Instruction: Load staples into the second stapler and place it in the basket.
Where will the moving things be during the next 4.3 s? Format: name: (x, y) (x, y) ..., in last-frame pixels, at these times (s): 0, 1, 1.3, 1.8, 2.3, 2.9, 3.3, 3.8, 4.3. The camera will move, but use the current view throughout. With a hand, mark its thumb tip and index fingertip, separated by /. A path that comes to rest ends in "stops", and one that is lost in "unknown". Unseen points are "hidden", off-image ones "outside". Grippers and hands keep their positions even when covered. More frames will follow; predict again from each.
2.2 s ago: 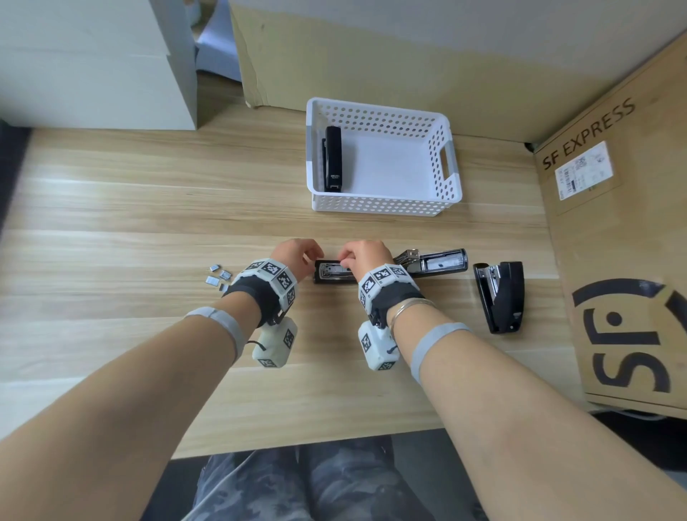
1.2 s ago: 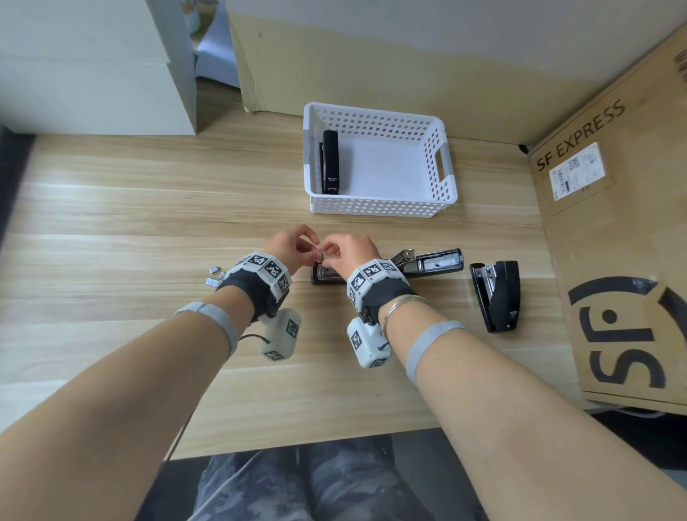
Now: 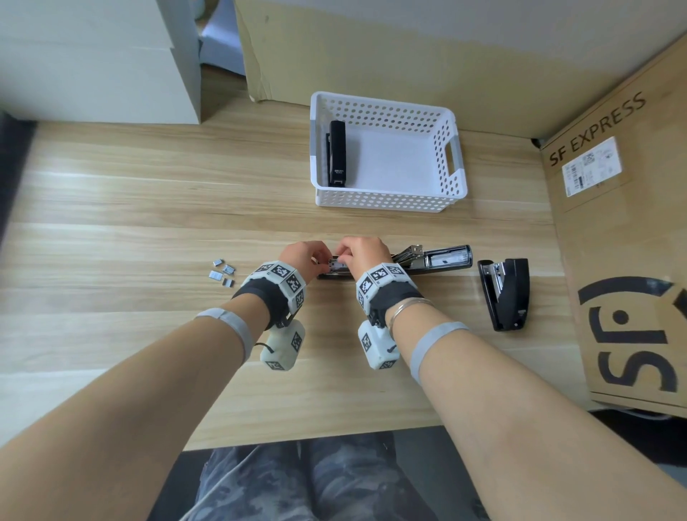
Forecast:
small staple strip: (218, 262) (218, 262) (218, 262) (218, 262) (218, 262) (218, 262) (290, 273) hidden hidden
small staple strip: (229, 269) hidden hidden (271, 276) (278, 276) (276, 269) hidden hidden hidden
left hand: (325, 267)/(327, 258) (213, 262)/(227, 248) (249, 261)/(259, 252) (267, 275)/(270, 264) (276, 273)/(276, 267) (271, 262)/(280, 262) (286, 273)/(286, 269) (299, 278)/(295, 268) (317, 258)/(313, 254)
right hand: (342, 257)/(338, 253) (365, 256)/(349, 253) (360, 256)/(344, 254) (357, 253)/(341, 251) (357, 254)/(342, 252) (360, 254)/(343, 253) (363, 253)/(346, 253) (361, 251)/(348, 253) (334, 260)/(333, 251)

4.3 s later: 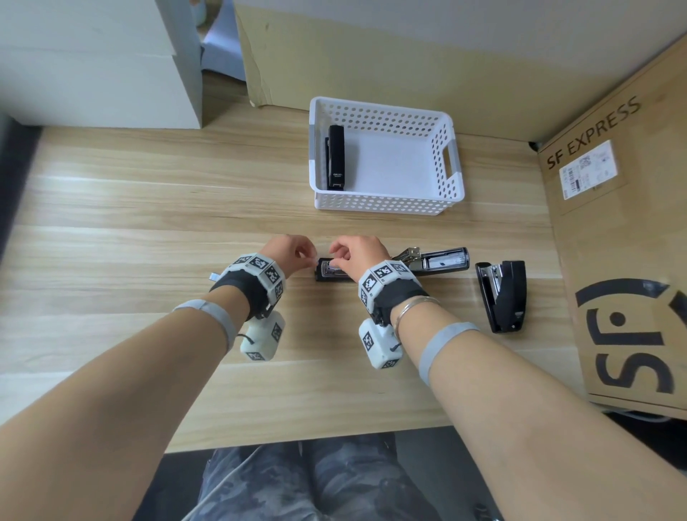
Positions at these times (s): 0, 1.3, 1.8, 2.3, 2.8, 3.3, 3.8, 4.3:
dark gray stapler: (393, 264) (393, 264) (393, 263) (393, 263) (394, 268) (360, 267) (350, 267) (349, 265)
left hand: (315, 260)/(312, 256) (319, 268)/(323, 257) (319, 268)/(322, 256) (317, 269)/(322, 258) (321, 279)/(324, 254) (324, 284)/(324, 251) (321, 282)/(322, 253) (320, 276)/(331, 245)
right hand: (332, 262)/(331, 254) (337, 262)/(333, 265) (340, 263)/(334, 260) (355, 246)/(347, 248) (434, 237)/(439, 256) (339, 260)/(362, 265) (339, 271)/(349, 257) (370, 284)/(363, 262)

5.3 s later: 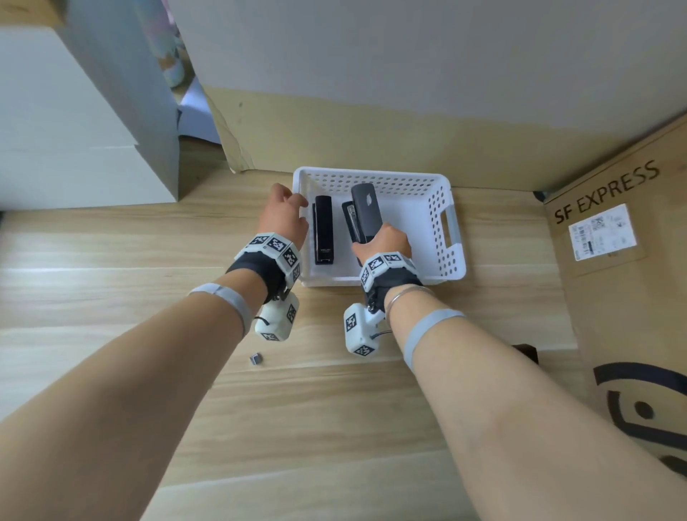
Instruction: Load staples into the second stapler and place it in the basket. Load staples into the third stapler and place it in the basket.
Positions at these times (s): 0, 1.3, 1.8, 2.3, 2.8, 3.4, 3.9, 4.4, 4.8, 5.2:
wide black stapler: (525, 353) hidden (459, 340) (337, 343) (364, 341) (364, 345) (365, 347) (349, 359) (344, 365) (356, 366)
left hand: (298, 216)/(301, 201) (370, 295)/(375, 291) (361, 320)/(369, 307) (329, 357)/(326, 333) (328, 355)/(327, 340) (326, 354)/(325, 340) (293, 353)/(297, 341) (245, 357)/(258, 342) (257, 360)/(259, 348) (274, 363)/(274, 358)
right hand: (356, 245)/(374, 239) (493, 355)/(487, 331) (476, 350)/(477, 311) (344, 353)/(329, 336) (400, 360)/(401, 346) (405, 358)/(400, 347) (378, 365)/(364, 343) (329, 356)/(332, 339) (328, 341)/(321, 340) (313, 345)/(305, 342)

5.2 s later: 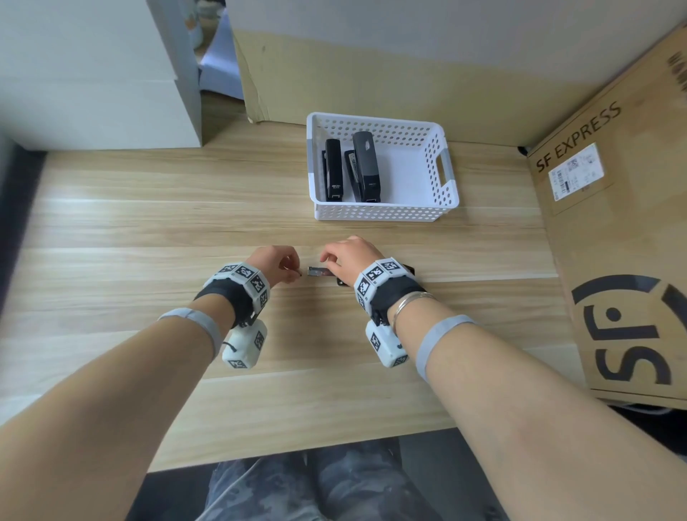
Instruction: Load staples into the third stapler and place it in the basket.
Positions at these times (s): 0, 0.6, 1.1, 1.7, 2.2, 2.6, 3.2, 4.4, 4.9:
small staple strip: hidden hidden (314, 256) (309, 261) (300, 258) (301, 260) hidden hidden hidden
left hand: (294, 277)/(295, 271) (316, 264)/(307, 259) (316, 259)/(316, 257) (311, 263)/(311, 260) (298, 255)/(295, 258) (297, 259)/(297, 258) (312, 263)/(304, 252) (299, 269)/(309, 265) (248, 284)/(256, 268)
right hand: (329, 256)/(321, 258) (310, 253)/(309, 254) (314, 251)/(316, 248) (323, 256)/(318, 250) (321, 266)/(317, 265) (330, 264)/(322, 270) (305, 257)/(305, 254) (324, 264)/(325, 264) (331, 252)/(327, 257)

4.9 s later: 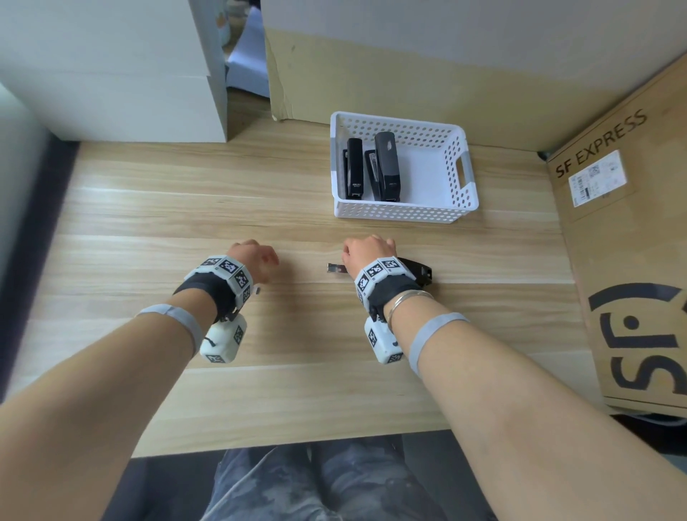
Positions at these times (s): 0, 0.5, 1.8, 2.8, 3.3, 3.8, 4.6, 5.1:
longer staple strip: hidden hidden hidden hidden hidden (331, 249) (333, 252) (335, 266)
left hand: (268, 277)/(276, 262) (272, 287)/(272, 275) (325, 260)/(326, 251) (304, 275)/(309, 263) (308, 274)/(307, 269) (333, 257)/(330, 250) (324, 253)/(327, 252) (318, 266)/(322, 266)
right hand: (351, 249)/(346, 254) (348, 255)/(343, 260) (333, 256)/(332, 247) (343, 263)/(348, 263) (355, 261)/(346, 262) (331, 250)/(333, 245) (327, 254)/(332, 247) (336, 264)/(334, 262)

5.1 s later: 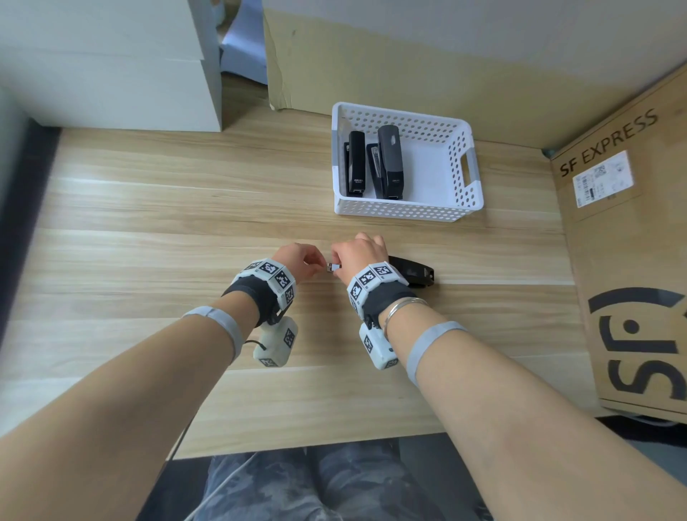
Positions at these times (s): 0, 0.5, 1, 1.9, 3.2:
wide black stapler: (399, 271) (398, 271) (394, 272) (399, 271) (435, 147)
left hand: (317, 266)/(321, 265) (312, 266)/(320, 260) (318, 264)/(326, 262) (368, 272)/(371, 259) (338, 146)/(344, 133)
right hand: (336, 264)/(335, 262) (333, 259)/(337, 263) (416, 269)/(405, 265) (415, 283)/(410, 274) (431, 159)/(445, 162)

